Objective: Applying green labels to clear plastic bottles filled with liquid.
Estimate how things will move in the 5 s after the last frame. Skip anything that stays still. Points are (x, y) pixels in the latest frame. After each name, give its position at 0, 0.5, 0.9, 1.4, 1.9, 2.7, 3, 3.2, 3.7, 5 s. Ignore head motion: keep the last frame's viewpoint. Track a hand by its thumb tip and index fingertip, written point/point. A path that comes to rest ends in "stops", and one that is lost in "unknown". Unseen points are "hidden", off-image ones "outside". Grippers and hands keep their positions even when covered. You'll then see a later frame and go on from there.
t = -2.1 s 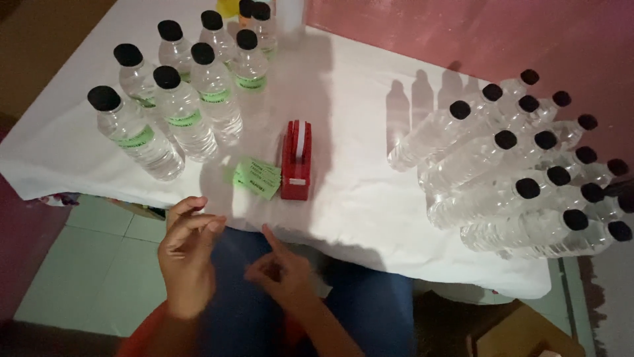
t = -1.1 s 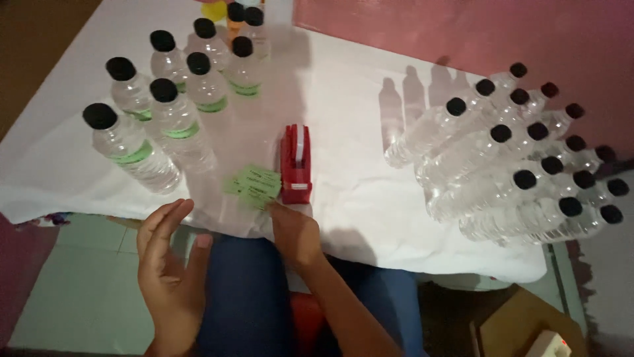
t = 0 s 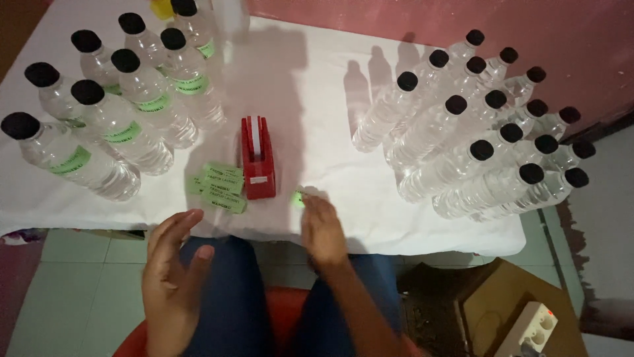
strip of clear tape: hidden hidden hidden hidden hidden (275, 237) (279, 239) (283, 236) (293, 242) (303, 234)
left hand: (207, 247)/(198, 215) (232, 255)/(226, 221) (233, 255)/(227, 221) (220, 252)/(216, 220) (227, 251)/(221, 218) (251, 223)/(244, 208) (255, 221)/(246, 212) (258, 223)/(250, 215) (265, 229)/(262, 220) (265, 233)/(263, 225)
right hand: (306, 218)/(304, 196) (291, 229)/(298, 204) (289, 229)/(293, 203) (260, 222)/(267, 195) (275, 243)/(256, 222) (302, 265)/(299, 251) (308, 265)/(306, 250) (314, 262)/(314, 255) (325, 260)/(324, 249) (343, 248)/(339, 243)

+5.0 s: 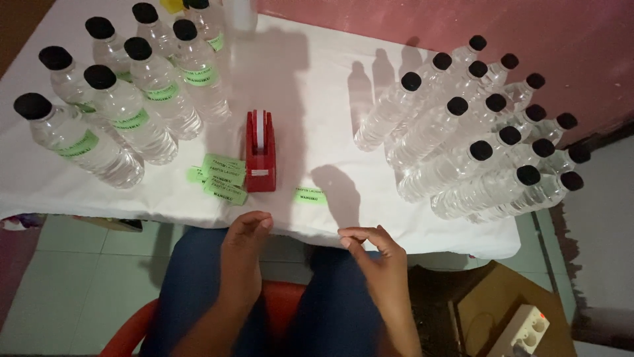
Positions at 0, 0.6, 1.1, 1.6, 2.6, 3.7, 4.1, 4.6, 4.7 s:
strip of clear tape: (305, 225) (311, 216) (312, 206) (310, 202) (309, 196) stops
left hand: (268, 223)/(266, 216) (276, 205)/(258, 191) (280, 199)/(250, 182) (277, 195)/(249, 179) (289, 193)/(280, 174) (290, 194)/(287, 180) (291, 194)/(290, 181) (287, 192)/(272, 166) (289, 192)/(274, 168)
right hand: (344, 240)/(340, 235) (346, 221)/(346, 219) (341, 210)/(342, 210) (338, 206)/(355, 184) (333, 196)/(344, 180) stops

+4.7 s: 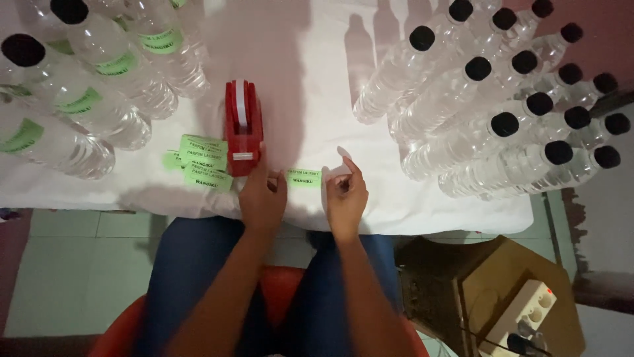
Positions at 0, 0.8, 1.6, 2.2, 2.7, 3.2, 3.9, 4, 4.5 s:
green paper label: (304, 178) (305, 178) (310, 176) (338, 200) (345, 226) (336, 233) (338, 223) (339, 223) (329, 230)
strip of clear tape: (304, 178) (305, 177) (310, 176) (336, 199) (342, 224) (334, 229) (336, 223) (337, 219) (329, 226)
left hand: (280, 175)/(261, 148) (280, 175)/(273, 151) (284, 173)/(267, 149) (299, 202)/(250, 162) (297, 222)/(247, 178) (289, 226)/(239, 179) (282, 224)/(221, 173) (284, 223)/(216, 171) (353, 237)/(339, 223)
right hand: (329, 176)/(343, 157) (322, 174)/(340, 157) (332, 175)/(354, 156) (328, 210)/(334, 179) (331, 214)/(327, 211) (350, 228)/(329, 221) (365, 233)/(348, 225) (370, 230)/(349, 221) (363, 236)/(342, 233)

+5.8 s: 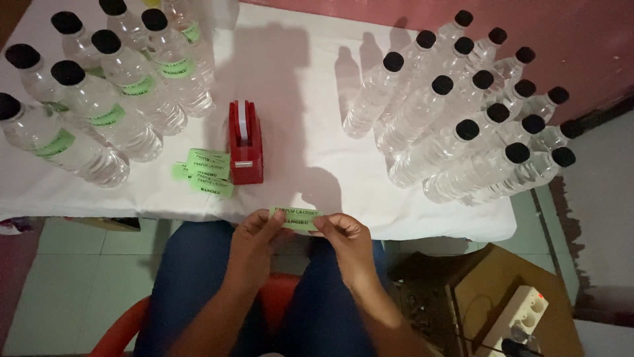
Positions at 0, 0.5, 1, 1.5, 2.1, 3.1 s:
green paper label: (296, 219) (286, 204) (292, 198) (285, 200) (279, 201) (280, 202)
strip of clear tape: (296, 216) (286, 201) (292, 196) (285, 197) (279, 198) (280, 199)
left hand: (280, 211)/(282, 219) (265, 200)/(268, 206) (270, 191)/(275, 199) (261, 194)/(270, 204) (254, 195)/(262, 203) (272, 202)/(276, 207)
right hand: (314, 214)/(311, 223) (322, 220)/(326, 187) (278, 196)/(286, 188) (294, 193)/(282, 193) (301, 197)/(291, 202) (304, 205)/(293, 208)

